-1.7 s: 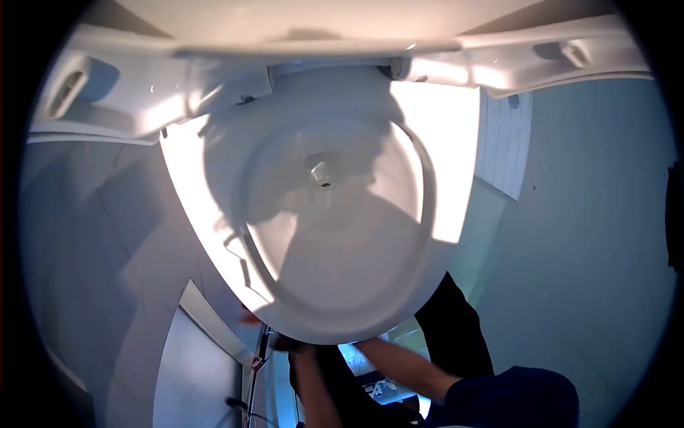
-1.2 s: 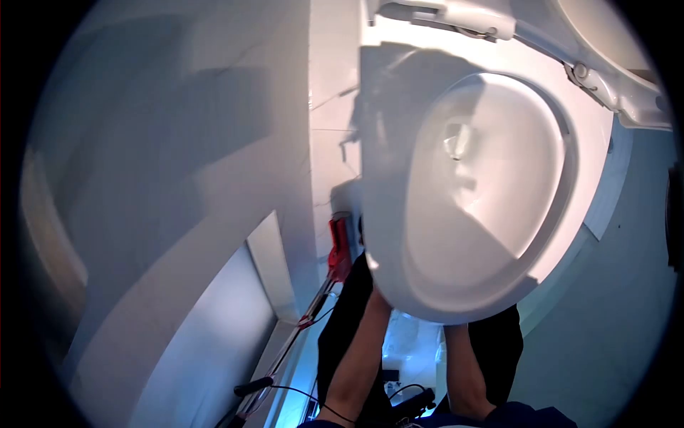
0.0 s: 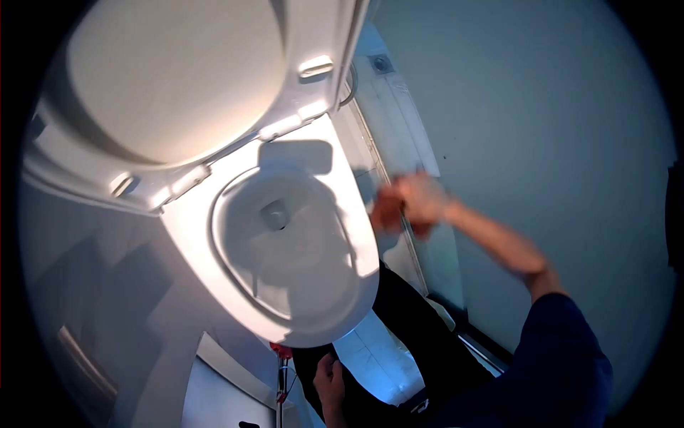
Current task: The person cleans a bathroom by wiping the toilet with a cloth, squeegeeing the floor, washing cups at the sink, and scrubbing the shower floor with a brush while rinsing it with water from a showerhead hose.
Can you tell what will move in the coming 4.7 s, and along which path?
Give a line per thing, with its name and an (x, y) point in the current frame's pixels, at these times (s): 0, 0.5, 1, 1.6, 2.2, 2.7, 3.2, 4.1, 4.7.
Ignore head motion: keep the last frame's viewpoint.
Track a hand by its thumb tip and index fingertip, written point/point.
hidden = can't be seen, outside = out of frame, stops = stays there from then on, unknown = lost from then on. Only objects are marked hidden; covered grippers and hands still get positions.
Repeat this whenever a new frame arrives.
brown cleaning cloth: (395, 208) (374, 104) (328, 164) (168, 236) (150, 220) hidden (335, 46) hidden (61, 125)
left hand: (341, 364)/(330, 356) (359, 368)/(338, 368) (357, 372)/(338, 375) (346, 385)/(332, 384) (356, 383)/(341, 384) (356, 378)/(339, 379) (354, 377)/(337, 379) (349, 376)/(328, 377) (348, 376)/(335, 379)
right hand: (405, 211)/(389, 199) (376, 124)/(371, 115) (352, 179)/(348, 150) (199, 237)/(180, 239) (154, 234)/(144, 226) unknown

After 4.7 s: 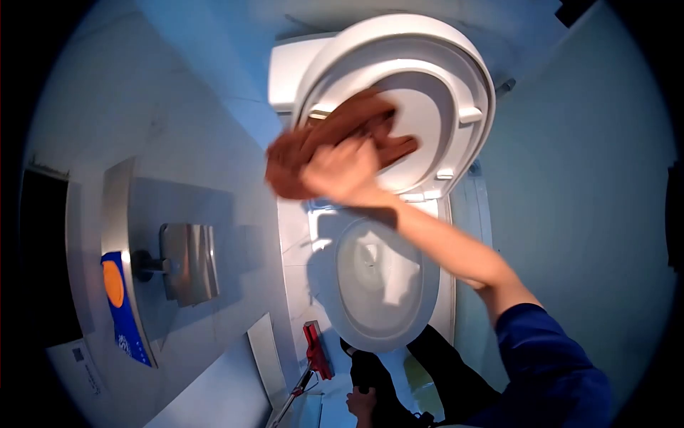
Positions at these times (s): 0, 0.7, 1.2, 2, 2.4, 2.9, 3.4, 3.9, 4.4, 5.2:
brown cleaning cloth: (331, 139) (487, 260) (418, 190) (391, 357) (425, 184) (429, 155) (419, 190) (317, 156) (496, 110) (382, 132)
white toilet seat: (393, 128) (404, 131) (383, 284) (384, 285) (387, 290) (381, 281) (387, 285) (396, 284) (402, 270) hidden
white toilet lid: (401, 118) (401, 118) (401, 118) (401, 118) (401, 118) (401, 118) (401, 118) (401, 118) (395, 187) (396, 281)
left hand: (371, 389)/(357, 390) (324, 91)/(367, 73) (346, 359)/(372, 341) (356, 361)/(372, 345) (354, 356)/(380, 341) (354, 355)/(386, 341) (353, 355)/(386, 340) (360, 356)/(387, 332) (373, 325)/(390, 300) (385, 363)/(380, 351)
right hand: (341, 172)/(336, 165) (502, 273)/(494, 246) (394, 214)/(400, 199) (409, 368)/(400, 361) (431, 180)/(448, 166) (421, 166)/(415, 150) (431, 195)/(430, 174) (318, 156)/(318, 120) (530, 139)/(499, 57) (366, 167)/(366, 153)

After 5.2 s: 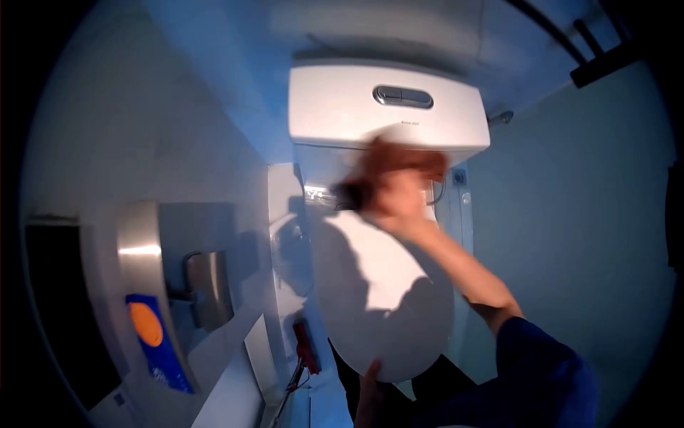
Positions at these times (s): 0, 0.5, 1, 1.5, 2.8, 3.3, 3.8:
brown cleaning cloth: (390, 169) (406, 201) (349, 199) (310, 192) (439, 207) (450, 307) (374, 328)
white toilet seat: hidden hidden hidden hidden hidden (372, 150) (407, 138)
white toilet lid: (385, 289) (378, 285) (373, 286) (374, 285) (393, 291) (380, 142) (410, 139)
left hand: (379, 363)/(373, 352) (374, 352)/(373, 342) (372, 353)/(371, 344) (374, 349)/(372, 341) (391, 371)/(379, 352) (413, 110)/(418, 122) (369, 393)/(371, 394)
right hand: (373, 201)/(374, 188) (399, 201)/(410, 192) (347, 208)/(358, 203) (294, 195)/(297, 186) (435, 210)/(435, 207) (447, 315)/(441, 290) (381, 330)/(375, 313)

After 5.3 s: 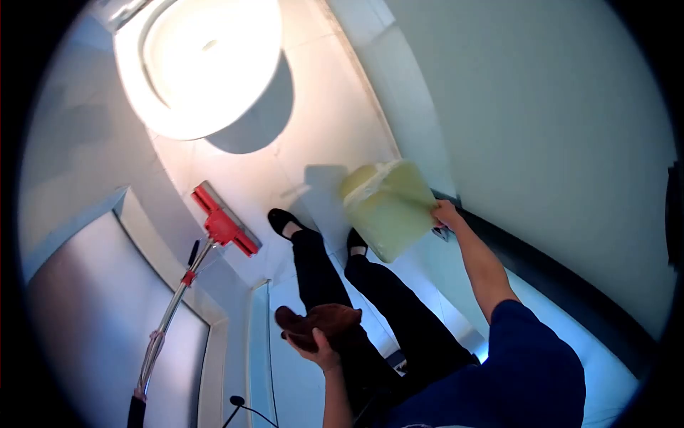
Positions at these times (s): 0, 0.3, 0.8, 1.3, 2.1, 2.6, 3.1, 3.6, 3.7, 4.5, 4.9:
brown cleaning cloth: (318, 324) (308, 324) (276, 318) (258, 314) (273, 287) (319, 289) (271, 371) outside outside outside outside
bin with yellow liner: (390, 209) (314, 190) (160, 185) (166, 169) (341, 55) (315, 15) (316, 9) stops
red long-handled floor squeegee: (166, 321) (166, 321) (166, 321) (166, 321) (166, 321) (166, 321) (166, 321) (186, 366) (196, 368) (332, 390) (363, 369)
left hand: (314, 331)/(286, 327) (303, 329)/(279, 326) (269, 322)/(258, 320) (248, 315)/(245, 314) (276, 283)/(263, 287) (325, 283)/(299, 297) (255, 390)/(247, 371) outside outside outside outside
right hand: (432, 211)/(430, 211) (373, 195)/(373, 202) (196, 171)/(203, 180) (204, 163)/(207, 166) (400, 68)/(399, 75) (363, 23)/(362, 30) (215, 279)/(189, 249) (190, 376)/(185, 368) (199, 376)/(193, 369) (336, 399)/(332, 400) (345, 314)/(341, 310)

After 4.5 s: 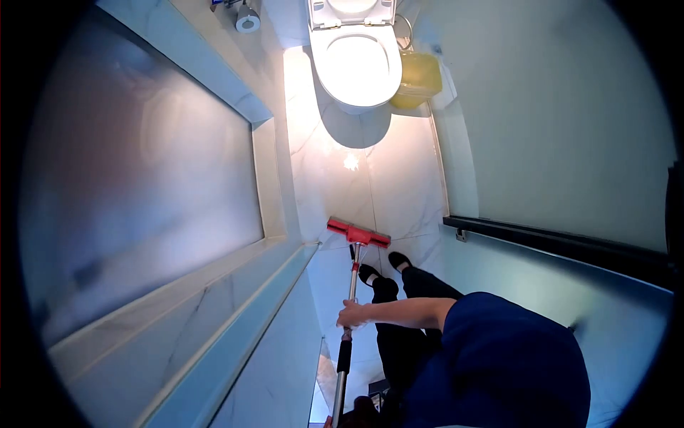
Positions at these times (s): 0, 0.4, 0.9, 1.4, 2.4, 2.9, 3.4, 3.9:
brown cleaning cloth: (363, 413) (417, 342) outside (384, 375) hidden hidden hidden hidden
red long-handled floor squeegee: (348, 321) (391, 279) (312, 329) (312, 392) hidden hidden hidden hidden
left hand: (328, 406)/(333, 400) (391, 338)/(387, 328) outside outside (444, 397)/(443, 388) (447, 410)/(446, 404) (497, 390)/(494, 389) (526, 366)/(523, 364)
right hand: (350, 325)/(346, 326) (393, 237)/(391, 235) (337, 317)/(331, 313) (362, 373)/(355, 360) (448, 424)/(443, 424) outside outside (518, 399)/(516, 398)

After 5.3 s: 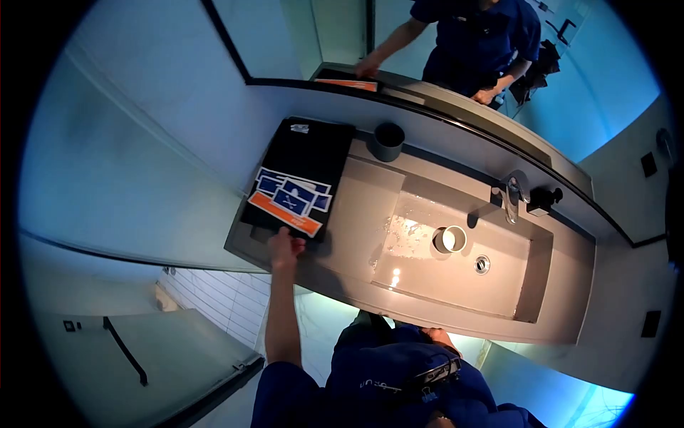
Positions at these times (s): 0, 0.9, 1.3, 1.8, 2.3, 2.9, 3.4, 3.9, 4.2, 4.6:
white cup: (450, 240) (453, 239) (463, 258) (472, 240) (482, 247) (465, 250) (457, 258) (471, 246) (474, 242) (460, 237)
left hand: (286, 227)/(291, 234) (454, 253)/(454, 224) (472, 247)/(465, 239) (486, 249)/(479, 227) (486, 246)/(482, 232) (462, 238)/(457, 237) (455, 240)/(453, 244) (474, 234)/(469, 233) (478, 231)/(473, 225) (451, 224)/(461, 234)
right hand: (421, 340)/(418, 332) (528, 218)/(524, 210) (483, 222)/(481, 223) (478, 242)/(476, 239) (489, 234)/(481, 231) (478, 232)/(479, 227) (473, 236)/(471, 235) (481, 234)/(479, 229) (481, 228)/(475, 230) (471, 254)/(476, 238)

